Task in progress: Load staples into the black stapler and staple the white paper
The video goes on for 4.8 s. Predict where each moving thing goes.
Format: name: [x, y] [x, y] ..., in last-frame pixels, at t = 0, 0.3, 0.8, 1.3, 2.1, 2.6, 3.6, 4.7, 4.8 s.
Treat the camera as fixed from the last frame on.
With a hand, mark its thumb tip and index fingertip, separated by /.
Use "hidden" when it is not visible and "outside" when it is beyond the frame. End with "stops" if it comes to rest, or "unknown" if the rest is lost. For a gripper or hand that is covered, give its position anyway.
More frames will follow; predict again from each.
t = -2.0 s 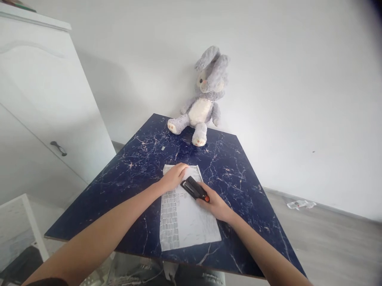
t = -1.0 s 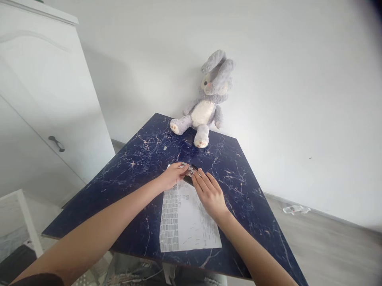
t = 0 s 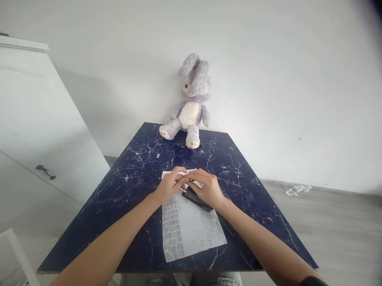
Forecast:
black stapler: [198, 199] [198, 199] [198, 199] [198, 199] [195, 193] [194, 192] [195, 193] [230, 217] [230, 247]
white printed paper: [190, 218] [190, 218] [190, 218] [190, 218] [190, 218] [190, 218] [190, 218] [191, 210] [189, 209]
small silver staple strip: [159, 155] hidden hidden hidden [176, 182] [177, 183] hidden hidden hidden
left hand: [187, 180]/[186, 175] [163, 161]/[165, 160] [159, 165]/[162, 162] [162, 163]/[167, 159] [186, 188]/[186, 187] [186, 191]/[188, 188] [184, 192]/[188, 189] [192, 188]/[194, 178] [192, 187]/[194, 178]
right hand: [189, 181]/[183, 178] [217, 166]/[215, 165] [225, 166]/[221, 165] [205, 180]/[202, 174] [194, 198]/[198, 197] [194, 197]/[197, 196] [194, 198]/[199, 197] [222, 219]/[233, 223] [226, 246]/[235, 254]

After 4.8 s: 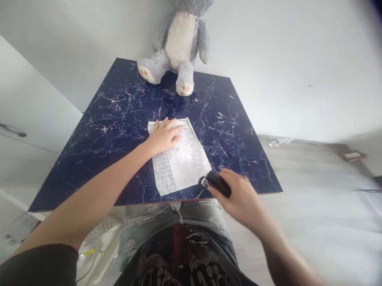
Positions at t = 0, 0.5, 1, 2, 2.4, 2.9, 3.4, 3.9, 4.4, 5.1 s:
black stapler: [215, 184] [200, 178] [190, 169] [200, 141] [198, 136] [230, 144] [230, 144] [230, 144] [230, 144] [150, 134]
white printed paper: [178, 156] [177, 154] [175, 153] [174, 156] [189, 158] [222, 159] [212, 156] [161, 151] [146, 152] [139, 154]
small silver staple strip: [220, 114] [220, 114] [220, 114] [220, 114] [220, 114] [220, 114] [198, 110] [172, 104] [137, 97] [139, 97]
left hand: [181, 136]/[184, 127] [176, 133]/[178, 124] [175, 132]/[177, 125] [171, 127]/[176, 121] [156, 114]/[160, 115] [153, 112]/[158, 115] [110, 100]/[107, 108] [74, 96]/[78, 112] [93, 97]/[91, 111] [110, 103]/[103, 110]
right hand: [211, 183]/[220, 188] [194, 178]/[198, 182] [188, 159]/[187, 164] [199, 148]/[203, 148] [201, 144]/[202, 140] [249, 125]/[241, 128] [211, 119]/[212, 112] [161, 110]/[160, 102] [147, 105]/[139, 102] [142, 140]/[146, 117]

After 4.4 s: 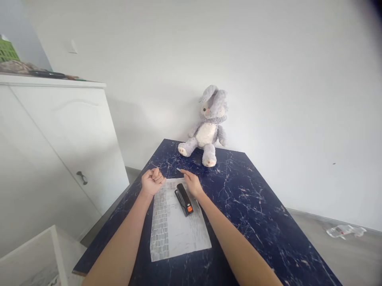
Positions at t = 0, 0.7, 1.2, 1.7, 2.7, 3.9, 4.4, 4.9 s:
black stapler: [184, 199] [190, 197] [217, 207] [228, 190] [214, 201] [213, 206] [212, 207] [208, 208]
white printed paper: [177, 219] [173, 221] [206, 234] [209, 229] stops
left hand: [156, 170]/[151, 178] [164, 174]/[159, 179] [191, 189]/[198, 190] [197, 197]/[203, 191] [194, 181]/[200, 187] [191, 178]/[197, 186] stops
right hand: [184, 175]/[179, 172] [178, 207]/[183, 186] [214, 219]/[209, 200] [222, 199]/[219, 192] [217, 218]/[207, 198] [222, 219]/[208, 200] [222, 218]/[208, 200] [212, 219]/[203, 201]

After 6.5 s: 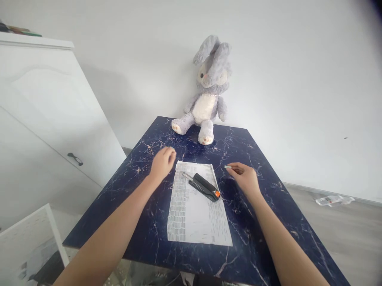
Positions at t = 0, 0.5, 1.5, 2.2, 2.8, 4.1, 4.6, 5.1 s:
black stapler: [204, 187] [204, 187] [204, 187] [204, 187] [202, 186] [227, 171] [228, 179] [226, 181]
white printed paper: [198, 204] [198, 204] [198, 204] [198, 204] [198, 204] [195, 196] [188, 186] hidden
left hand: [175, 155]/[177, 154] [175, 158]/[175, 148] [193, 173]/[193, 172] [193, 181]/[193, 177] [186, 180]/[192, 176] [199, 183]/[201, 171] [191, 174]/[190, 163] unknown
right hand: [228, 168]/[228, 166] [235, 165]/[238, 163] [232, 167]/[233, 168] [226, 170]/[227, 172] [203, 191]/[203, 185] [225, 174]/[230, 174] [223, 182]/[229, 181] [225, 184]/[227, 183]

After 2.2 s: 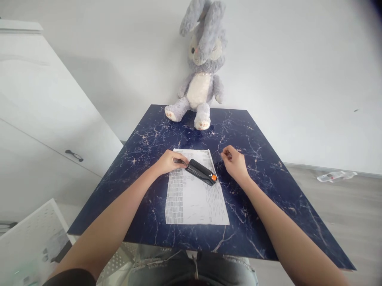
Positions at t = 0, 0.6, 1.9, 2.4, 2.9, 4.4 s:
black stapler: [201, 172] [198, 172] [224, 156] [224, 164] [221, 166] [196, 207]
white printed paper: [195, 188] [195, 188] [192, 182] [185, 173] hidden [190, 178]
left hand: [188, 168]/[189, 164] [181, 168]/[187, 163] [195, 170]/[197, 157] [187, 161]/[186, 151] unknown
right hand: [223, 154]/[224, 156] [198, 177]/[198, 171] [222, 158]/[227, 158] [219, 166]/[225, 165] [221, 168]/[223, 167] [202, 207]/[205, 207]

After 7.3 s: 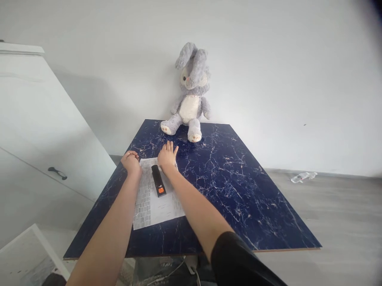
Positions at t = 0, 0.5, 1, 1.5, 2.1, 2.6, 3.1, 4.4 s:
black stapler: [158, 180] [158, 180] [158, 180] [198, 178] [194, 173] [197, 172] [196, 168] [197, 175]
white printed paper: [156, 194] [166, 192] [196, 189] stops
left hand: [135, 156]/[136, 154] [147, 157]/[150, 153] [184, 169]/[187, 163] [178, 167]/[185, 161] [177, 156]/[180, 157] [175, 155]/[174, 153] [192, 174]/[189, 173] [170, 156]/[172, 158]
right hand: [163, 154]/[164, 146] [167, 167]/[164, 161] [198, 160]/[196, 161] [208, 190]/[198, 182] [197, 179]/[187, 169] [200, 177]/[197, 174] [193, 179]/[194, 176] [195, 182]/[197, 173]

